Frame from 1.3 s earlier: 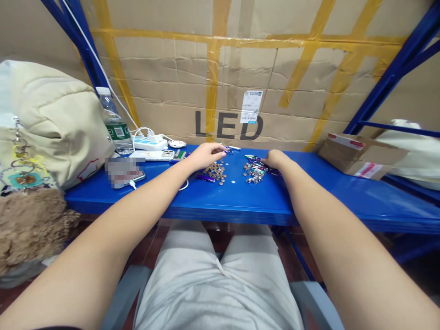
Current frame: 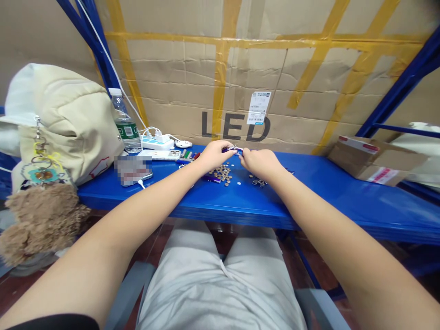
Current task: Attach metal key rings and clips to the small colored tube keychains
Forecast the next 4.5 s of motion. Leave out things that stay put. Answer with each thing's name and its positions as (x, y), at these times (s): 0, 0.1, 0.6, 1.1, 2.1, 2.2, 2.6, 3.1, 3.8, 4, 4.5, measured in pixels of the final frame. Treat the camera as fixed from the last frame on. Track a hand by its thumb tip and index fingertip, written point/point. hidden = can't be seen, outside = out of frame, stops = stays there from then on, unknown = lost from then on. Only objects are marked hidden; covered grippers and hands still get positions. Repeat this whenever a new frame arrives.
blue-purple tube keychain: hidden hidden hidden hidden hidden hidden hidden (214, 147) (228, 152) (229, 153) (233, 155)
left hand: (236, 150)/(233, 154) (235, 151)/(233, 155) (239, 152)/(234, 158) (237, 159)/(241, 157) (229, 144)/(227, 139) (230, 140)/(226, 132) (212, 163)/(205, 164) (221, 151)/(216, 154) (229, 158)/(232, 153) (229, 160)/(232, 156) (231, 163)/(236, 160)
right hand: (241, 156)/(246, 155) (243, 155)/(248, 156) (240, 158)/(243, 155) (242, 156)/(242, 158) (255, 152)/(255, 148) (254, 154)/(254, 151) (255, 179)/(254, 175) (255, 178)/(253, 179) (253, 178)/(258, 181) (250, 172)/(252, 174) (241, 157)/(239, 156)

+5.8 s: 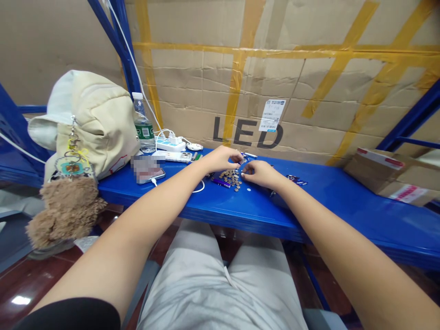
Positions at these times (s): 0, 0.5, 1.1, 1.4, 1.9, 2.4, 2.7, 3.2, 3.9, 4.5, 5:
blue-purple tube keychain: (240, 159) (241, 158) (241, 158) (238, 157) (238, 158) (240, 157) (241, 157) (242, 158) (238, 161) (245, 159) (250, 158)
small silver end cap: hidden hidden hidden hidden hidden hidden hidden hidden (262, 176) (254, 160) (255, 158)
left hand: (237, 165)/(244, 164) (237, 166)/(243, 164) (237, 165)/(244, 163) (235, 163)/(240, 160) (235, 164)/(240, 162) (236, 166)/(242, 163) (237, 166)/(242, 164) (238, 167)/(243, 165) (235, 168)/(239, 165) (248, 164)/(249, 165) (248, 160)/(250, 160)
right hand: (245, 174)/(246, 176) (247, 161)/(246, 162) (250, 164)/(245, 162) (244, 175)/(242, 175) (243, 175)/(241, 177) (246, 161)/(244, 161) (246, 162)/(247, 162) (247, 160)/(247, 161) (263, 177)/(263, 179) (250, 158)/(256, 162) (253, 158)/(259, 164)

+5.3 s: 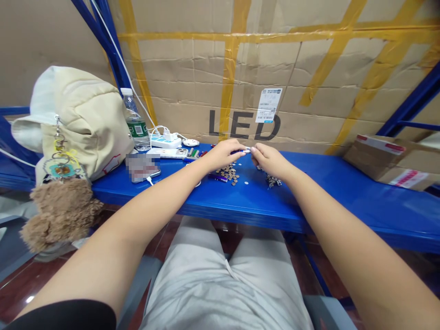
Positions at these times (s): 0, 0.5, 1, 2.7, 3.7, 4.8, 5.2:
blue-purple tube keychain: (243, 150) (245, 151) (240, 150) (236, 148) (241, 158) (244, 161) (242, 158)
left hand: (245, 154)/(248, 153) (246, 156)/(249, 155) (244, 154)/(246, 151) (239, 143)/(239, 153) (248, 161)/(245, 162) (244, 161)/(250, 159) (243, 161)/(247, 155)
right hand: (249, 148)/(256, 159) (248, 148)/(253, 160) (259, 142)/(260, 156) unknown

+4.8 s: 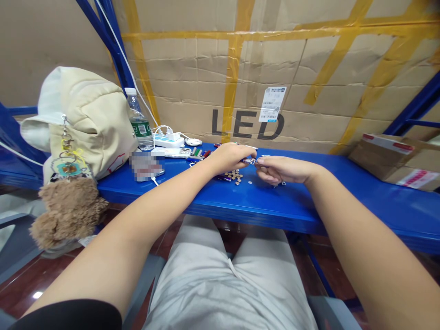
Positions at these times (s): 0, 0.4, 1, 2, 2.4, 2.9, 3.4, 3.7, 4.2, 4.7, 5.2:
blue-purple tube keychain: (247, 160) (246, 157) (244, 159) (240, 147) hidden hidden hidden hidden hidden hidden hidden
red tube keychain: hidden hidden hidden hidden hidden hidden (225, 141) (233, 154) (239, 155) (235, 155) (235, 157)
left hand: (247, 160)/(254, 159) (247, 161)/(251, 154) (241, 164)/(248, 156) (242, 151)/(244, 151) (239, 134)/(236, 133) (215, 159)/(209, 158) (226, 149)/(225, 147) (234, 162)/(238, 159) (238, 161)/(242, 160) (232, 159)/(238, 157) (232, 161)/(237, 158)
right hand: (255, 160)/(268, 175) (255, 160)/(272, 172) (249, 161)/(252, 163) (251, 158)/(262, 168) (260, 150)/(264, 157) (253, 165)/(256, 167) (242, 174)/(241, 176) (245, 166)/(243, 167) (244, 156)/(243, 156) (241, 173)/(240, 172) (239, 175)/(238, 176)

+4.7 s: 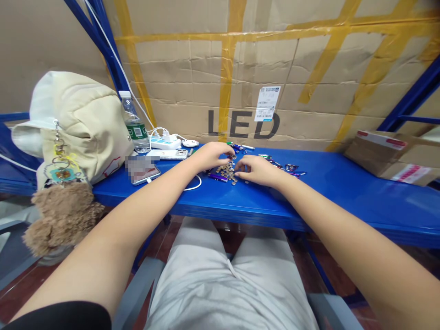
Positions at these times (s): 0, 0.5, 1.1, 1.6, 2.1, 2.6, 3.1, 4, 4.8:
right hand: (238, 173)/(236, 173) (235, 175)/(235, 176) (237, 161)/(235, 160) (237, 159)/(235, 160) (240, 158)/(234, 159) (240, 162)/(234, 161) (241, 162)/(233, 161) (234, 170)/(235, 172) (237, 157)/(233, 156)

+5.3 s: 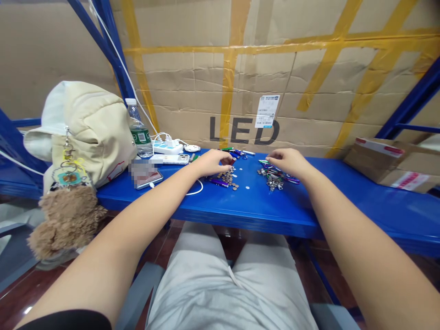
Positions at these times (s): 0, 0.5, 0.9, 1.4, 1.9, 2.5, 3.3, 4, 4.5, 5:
red tube keychain: (229, 161) (231, 163) (231, 164) (232, 164) (232, 166) (230, 165) (229, 164) (230, 165) (241, 163) (239, 161)
small silver end cap: hidden hidden hidden hidden hidden hidden hidden (268, 178) (248, 159) (245, 160)
left hand: (230, 167)/(233, 165) (231, 169)/(232, 167) (230, 170)/(232, 168) (231, 170)/(233, 168) (231, 172)/(233, 169) (229, 171)/(231, 168) (229, 171)/(232, 167) (229, 171)/(232, 167) (239, 168)/(242, 167) (239, 165)/(244, 163)
right hand: (267, 159)/(267, 162) (260, 171)/(260, 174) (259, 173)/(262, 177) (257, 174)/(260, 177) (255, 175)/(256, 178) (255, 175)/(255, 178) (271, 179)/(262, 182) (270, 181)/(268, 180) (248, 159)/(250, 156) (246, 159)/(248, 158)

